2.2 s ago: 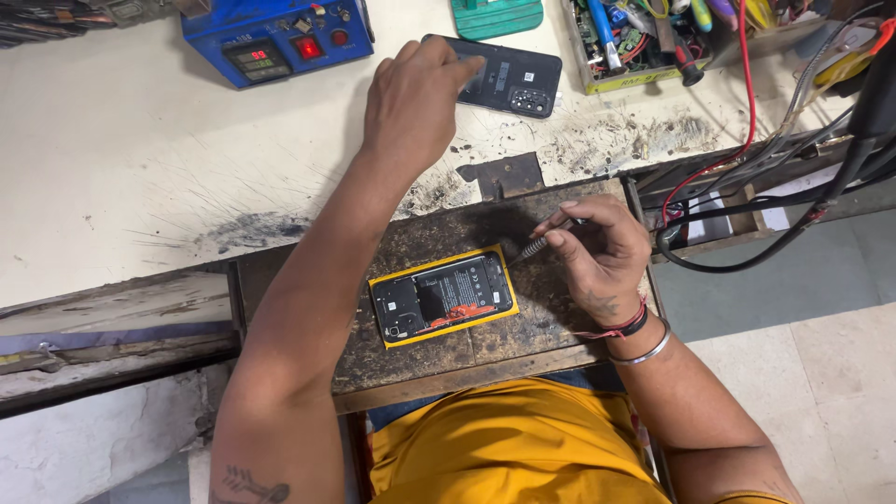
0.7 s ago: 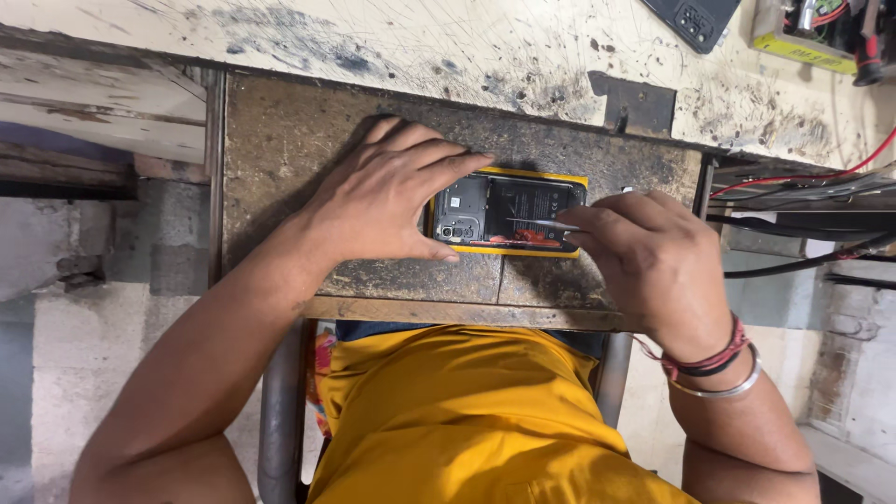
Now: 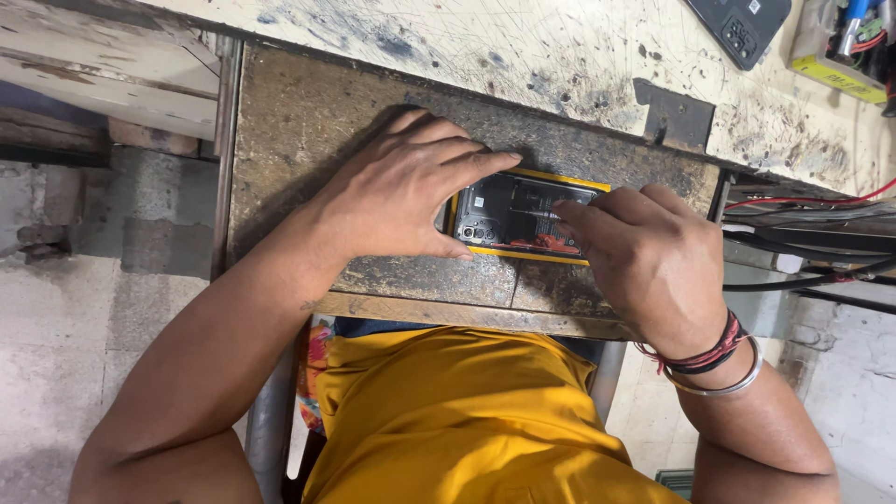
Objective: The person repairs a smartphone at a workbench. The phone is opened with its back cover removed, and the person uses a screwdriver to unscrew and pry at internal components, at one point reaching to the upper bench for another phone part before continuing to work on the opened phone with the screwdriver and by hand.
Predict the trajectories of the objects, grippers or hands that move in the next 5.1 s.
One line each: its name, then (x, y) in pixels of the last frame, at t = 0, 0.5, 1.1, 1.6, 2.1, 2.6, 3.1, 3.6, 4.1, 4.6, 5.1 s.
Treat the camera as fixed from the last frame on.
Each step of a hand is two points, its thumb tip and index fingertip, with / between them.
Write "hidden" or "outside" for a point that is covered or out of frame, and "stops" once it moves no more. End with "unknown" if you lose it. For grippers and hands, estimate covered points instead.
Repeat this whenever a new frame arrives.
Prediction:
small precision screwdriver: (550, 216) (542, 211) (627, 189) (632, 196) (637, 202) (642, 209) stops
small black and silver phone speaker module: (576, 231) (576, 231) (576, 231) (569, 240) (564, 247) (589, 266) (661, 194) (740, 114) (731, 98) (721, 92) (759, 47)
opened smartphone with exposed battery: (529, 217) (527, 216) (501, 216) (496, 220) (496, 221) (499, 220) (498, 220) (495, 221) (491, 221) (494, 218) (494, 214)
left hand: (459, 263)/(509, 158) (460, 261)/(504, 157) (423, 250)/(462, 168) (415, 249)/(455, 168) (416, 248)/(454, 166) (421, 249)/(462, 161) (418, 254)/(463, 155) (418, 252)/(462, 158) (417, 256)/(453, 158) (421, 250)/(461, 153) (424, 245)/(462, 148)
right hand: (586, 236)/(562, 212) (592, 241)/(559, 215) (620, 227)/(627, 204) (603, 242)/(559, 224) (581, 230)/(544, 217) (635, 266)/(607, 250) (710, 235)/(718, 242) (759, 170)/(751, 153) (746, 153)/(732, 140) (721, 124)/(731, 102) (773, 79)/(773, 67)

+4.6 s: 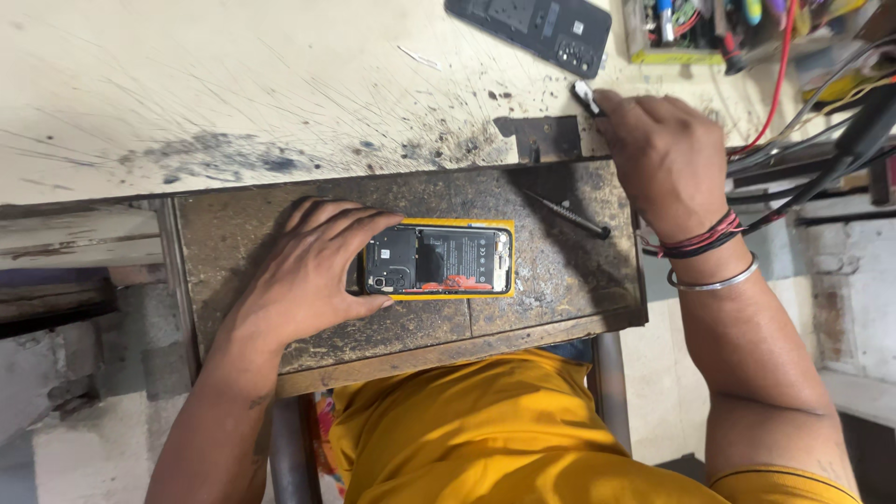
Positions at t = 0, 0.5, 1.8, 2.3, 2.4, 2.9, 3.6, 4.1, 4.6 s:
small precision screwdriver: (570, 216) (570, 216) (553, 209) (548, 232) (545, 235) (529, 257) (479, 251) (457, 250) hidden
small black and silver phone speaker module: (588, 98) (598, 57) (583, 22) stops
opened smartphone with exposed battery: (438, 260) (438, 256) (412, 254) (400, 251) (402, 252) (425, 254) (457, 248) stops
left hand: (385, 308)/(392, 215) (387, 302)/(393, 209) (362, 293)/(368, 208) (350, 290)/(353, 209) (354, 290)/(357, 209) (374, 297)/(379, 214) (412, 308)/(410, 208) (418, 307)/(414, 208) (411, 305)/(407, 213)
right hand: (604, 121)/(603, 101) (625, 75)/(619, 66) (556, 219)/(568, 209) (553, 250)/(541, 215) (551, 254)/(538, 219) (523, 269)/(519, 249) (518, 259)/(491, 243) (488, 268)/(472, 251) (455, 270)/(461, 266)

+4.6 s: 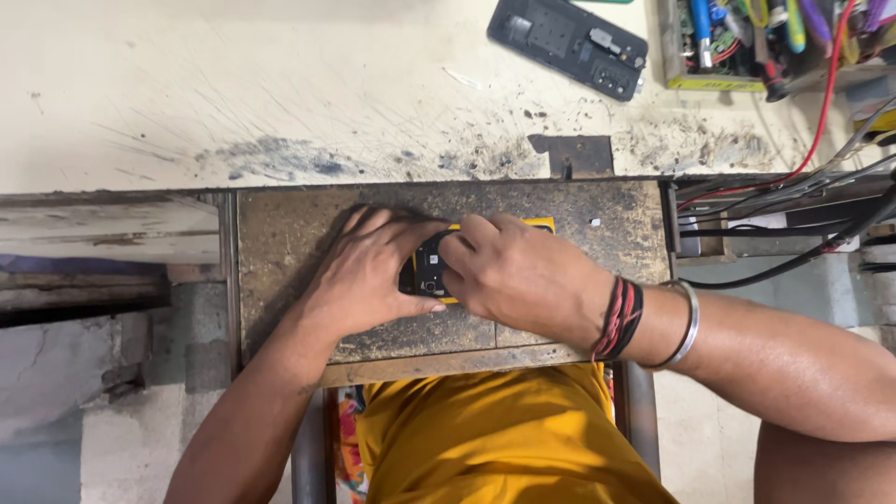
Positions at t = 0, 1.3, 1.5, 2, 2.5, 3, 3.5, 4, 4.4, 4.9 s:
left hand: (439, 314)/(440, 225) (439, 310)/(443, 223) (438, 311)/(444, 220) (442, 316)/(447, 235) (441, 316)/(448, 237) (448, 291)/(442, 228) (439, 263)/(436, 224) (433, 268)/(435, 225) stops
right hand: (482, 280)/(489, 276) (484, 274)/(488, 259) (492, 272)/(485, 254) (495, 269)/(489, 256) (504, 266)/(497, 254) (525, 241)/(498, 231) (516, 233)/(499, 224) (477, 248)/(476, 240) (481, 244)/(484, 235) (481, 240)/(488, 231)

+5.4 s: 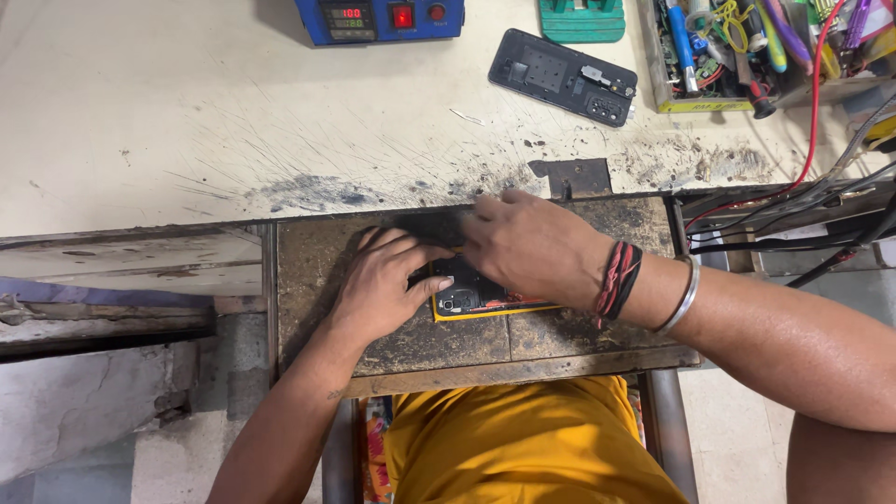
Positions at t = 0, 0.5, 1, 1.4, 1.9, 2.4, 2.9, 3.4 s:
small precision screwdriver: hidden hidden hidden hidden (484, 252) (498, 256) (611, 266) (609, 264)
left hand: (449, 286)/(445, 256) (449, 287)/(449, 263) (452, 286)/(452, 265) (451, 285)/(452, 263) (455, 286)/(453, 255) (454, 277)/(450, 268) (493, 164)/(494, 164) (502, 106)/(519, 83)
right hand: (493, 265)/(498, 255) (498, 267)/(486, 257) (502, 265)/(498, 256) (506, 260)/(497, 251) (528, 257)/(496, 248) (508, 265)/(497, 249) (607, 268)/(615, 258) (608, 271)/(614, 259)

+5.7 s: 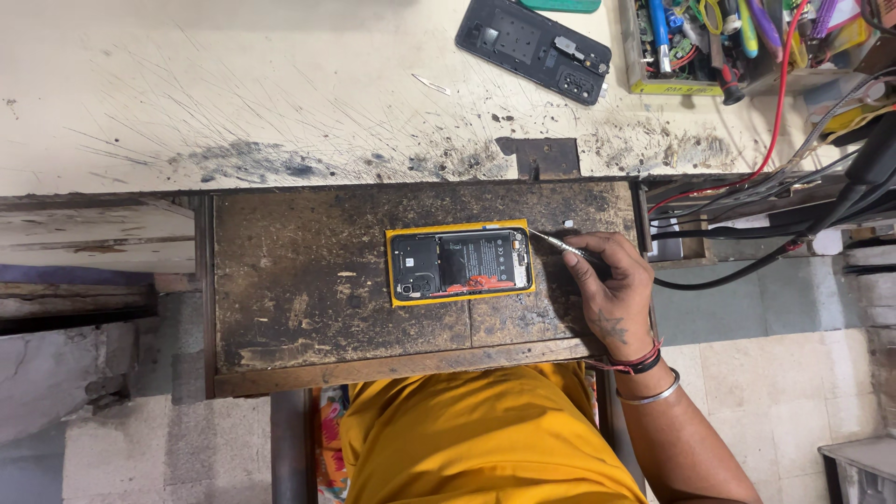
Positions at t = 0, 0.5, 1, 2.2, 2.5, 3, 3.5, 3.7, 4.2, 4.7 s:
small precision screwdriver: (570, 249) (569, 249) (573, 244) (476, 286) (468, 283) hidden hidden hidden hidden hidden
opened smartphone with exposed battery: (461, 265) (461, 265) (461, 265) (466, 262) (467, 259) (469, 248) (459, 257) stops
right hand: (567, 255)/(573, 243) (566, 254)/(571, 241) (575, 253)/(580, 240) (520, 304)/(486, 285) (494, 312)/(467, 290) (478, 285)/(468, 274) (448, 293)/(462, 277) (438, 311)/(449, 294) (450, 297)/(462, 284) (455, 304)/(461, 292)

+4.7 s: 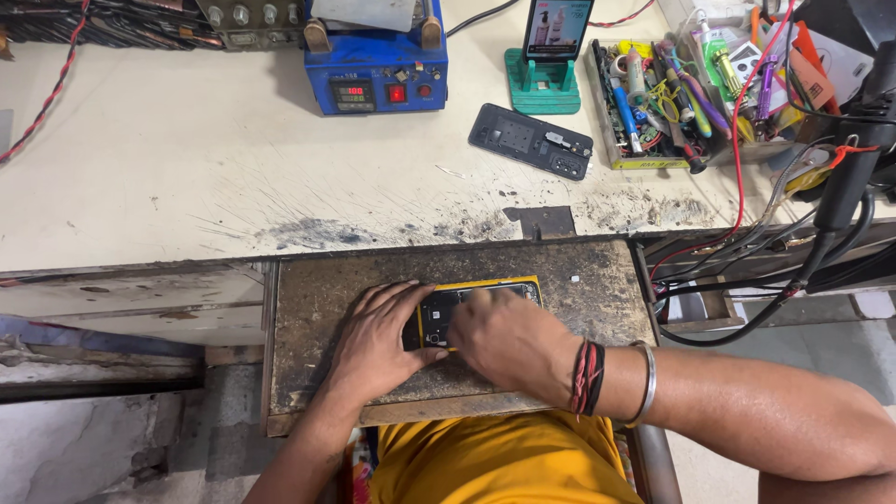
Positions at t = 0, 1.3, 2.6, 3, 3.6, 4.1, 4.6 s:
right hand: (477, 353)/(482, 342) (506, 349)/(495, 341) (504, 314)/(494, 303) (501, 315)/(493, 306) (496, 316)/(482, 306) (477, 330)/(459, 322) (452, 341)/(460, 329)

